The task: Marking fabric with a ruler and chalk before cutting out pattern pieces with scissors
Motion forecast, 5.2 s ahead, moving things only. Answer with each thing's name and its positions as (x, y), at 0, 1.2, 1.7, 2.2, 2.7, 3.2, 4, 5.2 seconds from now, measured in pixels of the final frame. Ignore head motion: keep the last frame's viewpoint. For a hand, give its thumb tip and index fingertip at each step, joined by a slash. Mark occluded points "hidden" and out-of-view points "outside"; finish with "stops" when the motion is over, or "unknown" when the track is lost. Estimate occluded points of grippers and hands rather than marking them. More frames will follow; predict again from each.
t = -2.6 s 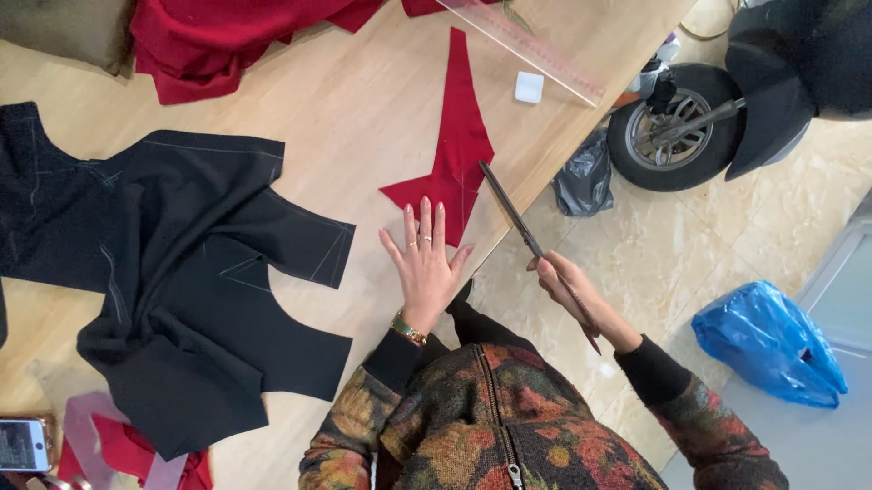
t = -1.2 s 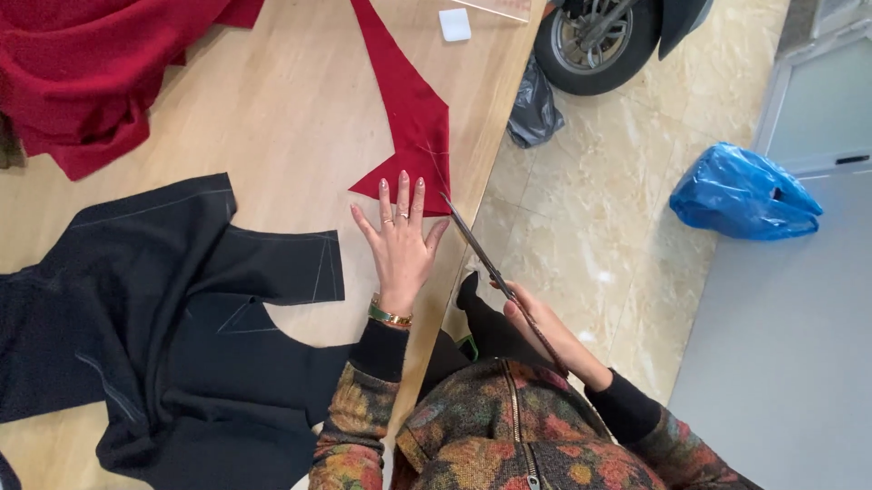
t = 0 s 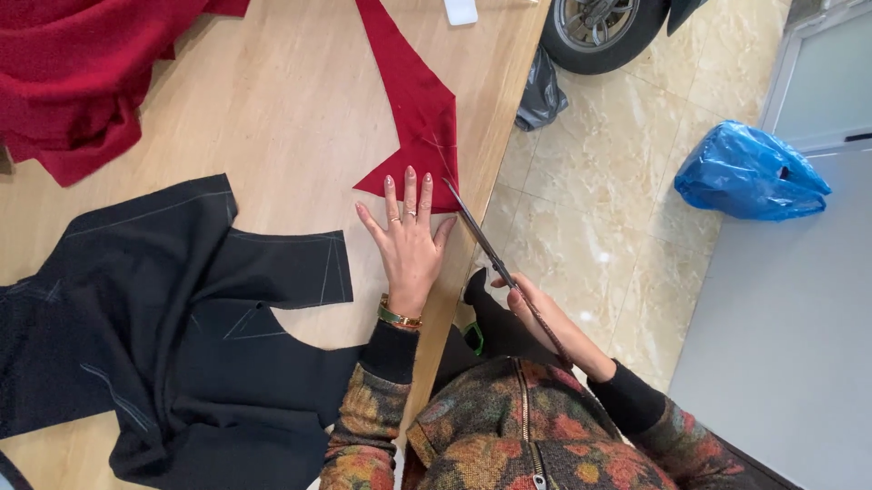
large metal tailor's scissors: (500, 267) (489, 262) (485, 258) (485, 254) (487, 254) (484, 255) (478, 246) (472, 237)
left hand: (457, 218)/(429, 175) (458, 216)/(429, 173) (457, 216)/(428, 171) (458, 216)/(427, 171) (458, 215)/(427, 171) (436, 185)/(421, 145) stops
right hand: (511, 287)/(493, 282) (492, 277)/(481, 285) (487, 275)/(480, 289) (484, 272)/(480, 283) (485, 271)/(481, 292) (486, 273)/(482, 292) (474, 263)/(477, 282) (466, 253)/(468, 275)

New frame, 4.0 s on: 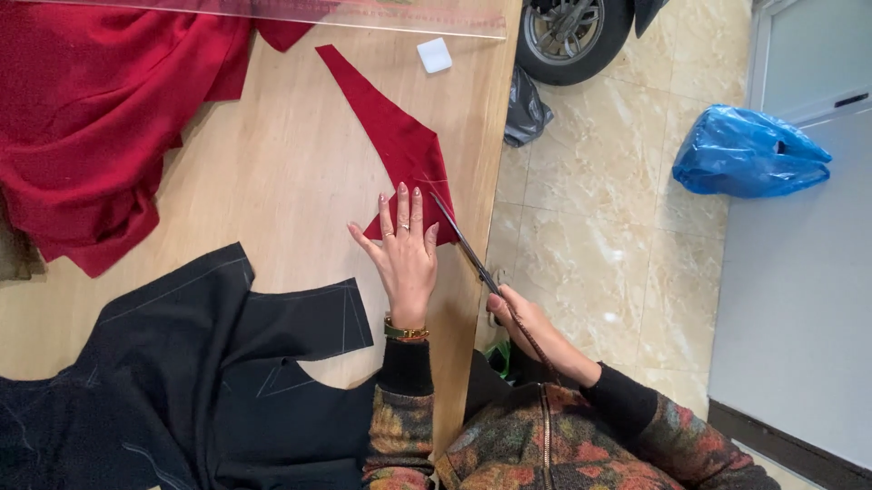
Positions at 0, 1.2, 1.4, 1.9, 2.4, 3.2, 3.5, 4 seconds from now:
large metal tailor's scissors: (486, 278) (479, 270) (479, 269) (478, 269) (477, 265) (519, 262) (545, 250) (494, 158)
long tapered red fabric piece: (407, 152) (407, 152) (407, 152) (407, 152) (407, 152) (407, 152) (395, 134) (373, 113)
right hand: (485, 295)/(490, 312) (475, 287)/(481, 307) (476, 286)/(483, 307) (479, 285)/(485, 309) (477, 280)/(485, 303) (534, 280)/(515, 289) (559, 270)/(543, 278) (507, 196)/(507, 160)

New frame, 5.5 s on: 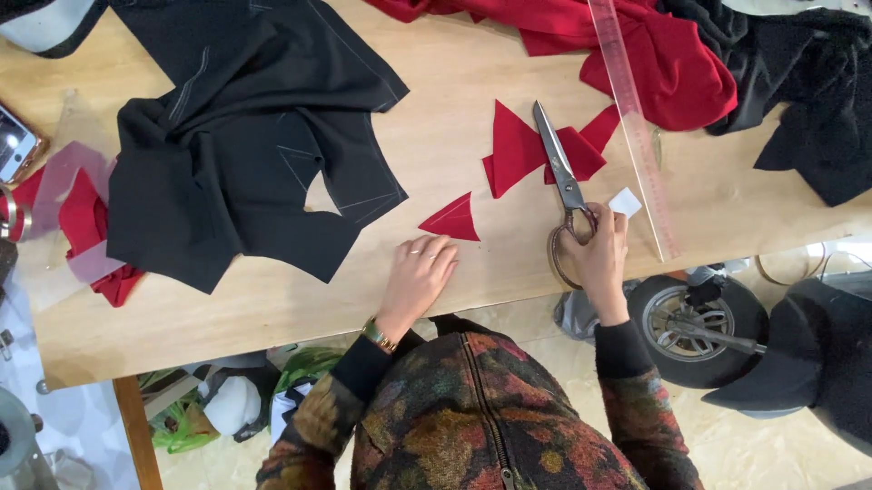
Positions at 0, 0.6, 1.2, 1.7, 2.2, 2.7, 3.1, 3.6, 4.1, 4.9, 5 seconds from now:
large metal tailor's scissors: (568, 192) (530, 313) (503, 317) (502, 316) (499, 312) (498, 309) (493, 304) (490, 299) (486, 299) (536, 297) (535, 301)
left hand: (456, 260)/(455, 248) (467, 234)/(463, 238) (465, 238)/(464, 239) (464, 239)/(463, 238) (465, 236)/(464, 237) (465, 237)/(464, 237) (464, 238)/(463, 238) (463, 236)/(464, 237) (462, 234)/(463, 237) (467, 240)/(470, 235) (465, 239)/(470, 233)
right hand: (561, 234)/(588, 209) (563, 345)/(528, 318) (518, 341)/(499, 311) (501, 337)/(502, 311) (497, 334)/(496, 309) (503, 333)/(491, 309) (498, 325)/(487, 301) (493, 319)/(481, 299) (482, 318)/(478, 298) (534, 320)/(518, 298) (535, 325)/(520, 303)

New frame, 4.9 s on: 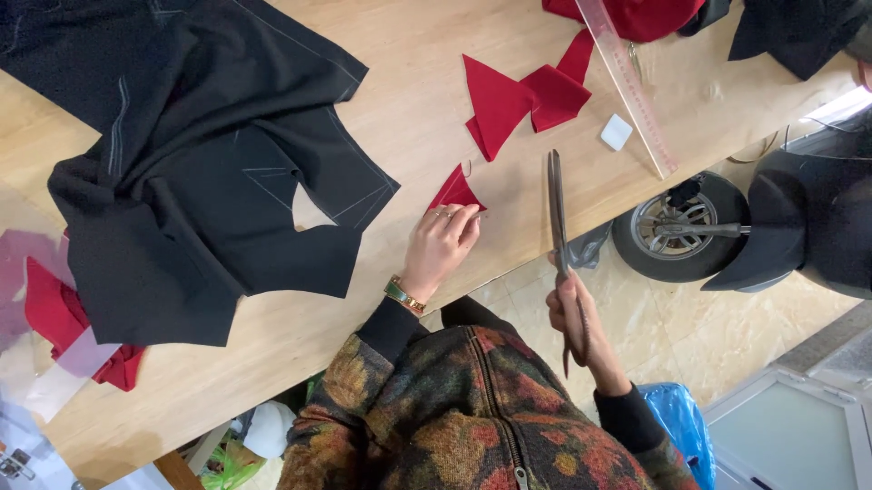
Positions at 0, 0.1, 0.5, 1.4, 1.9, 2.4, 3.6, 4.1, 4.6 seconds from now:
large metal tailor's scissors: (561, 256) (563, 260) (545, 282) (538, 285) (536, 285) (530, 286) (523, 287) stops
right hand: (567, 280)/(542, 261) (571, 285)/(546, 265) (565, 304)/(537, 285) (560, 302)/(531, 310) (549, 305)/(528, 285) (544, 307)/(521, 288) (536, 308)/(511, 289) (534, 307)/(508, 293) (535, 303)/(505, 304)

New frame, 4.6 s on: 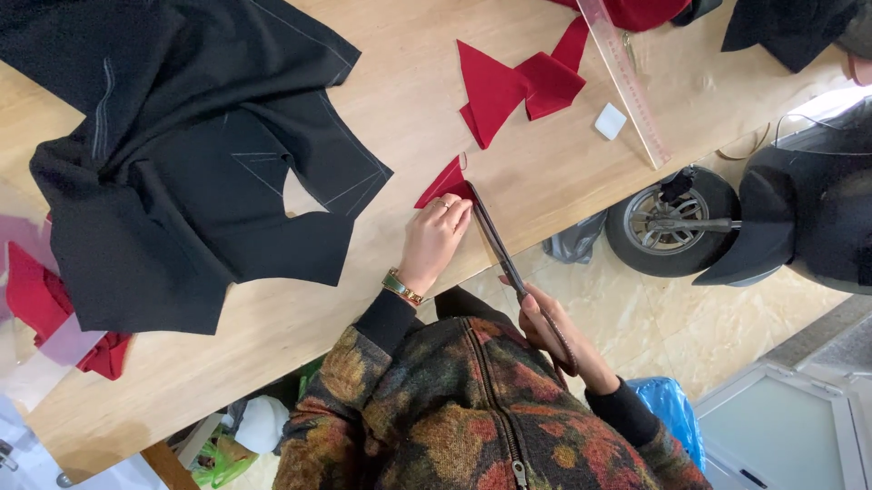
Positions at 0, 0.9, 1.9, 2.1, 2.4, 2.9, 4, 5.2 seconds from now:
large metal tailor's scissors: (514, 276) (511, 275) (507, 275) (504, 272) (501, 270) (500, 270) (540, 233) (501, 120)
small red fabric triangle: (448, 184) (448, 184) (449, 182) (448, 181) (449, 179) (450, 180) (448, 189) (143, 390)
left hand: (469, 208)/(469, 210) (469, 207)/(469, 211) (467, 205)/(469, 207) (467, 206)/(467, 208) (467, 206)/(467, 207) (470, 205)/(469, 206) (406, 257)/(408, 248) (148, 391)/(110, 408)
right hand: (527, 291)/(497, 293) (526, 292)/(494, 285) (522, 288)/(490, 294) (519, 286)/(487, 292) (513, 286)/(485, 291) (512, 282)/(488, 300) (548, 255)/(524, 247) (521, 158)/(528, 112)

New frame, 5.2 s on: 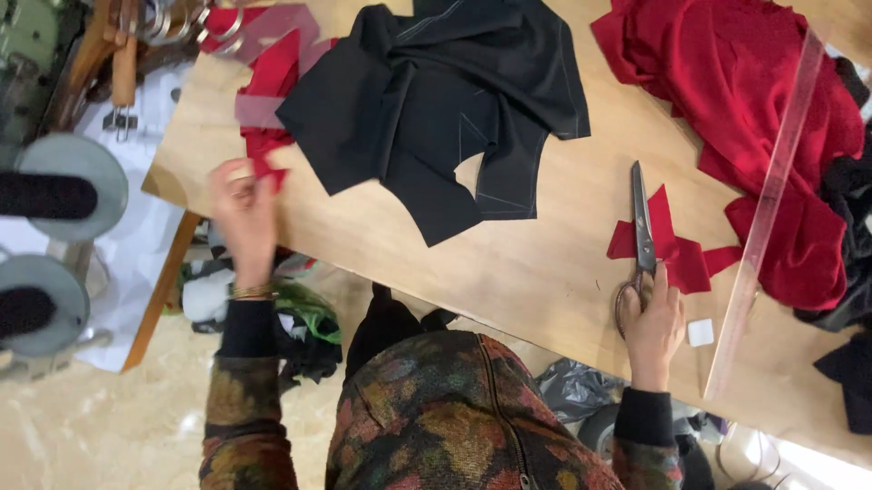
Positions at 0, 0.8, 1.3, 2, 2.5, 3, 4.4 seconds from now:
large metal tailor's scissors: (644, 252) (652, 228) (652, 228) (652, 228) (651, 235) (590, 271) (510, 256)
small red fabric triangle: (268, 176) (233, 164) stops
black chalk-marked fabric panel: (436, 109) (448, 96) (476, 140) (483, 126) (471, 129) stops
left hand: (273, 179)/(248, 164) (419, 118)/(419, 111) (504, 200)/(494, 154) (475, 163)/(490, 119) (457, 271)/(480, 213) (471, 254)/(473, 229) (473, 233)/(479, 226)
right hand: (628, 290)/(662, 266) (614, 256)/(634, 244) (597, 202)/(611, 181) (660, 292)/(681, 281) (624, 299)/(658, 277) (595, 315)/(567, 313) (520, 280)/(487, 266)

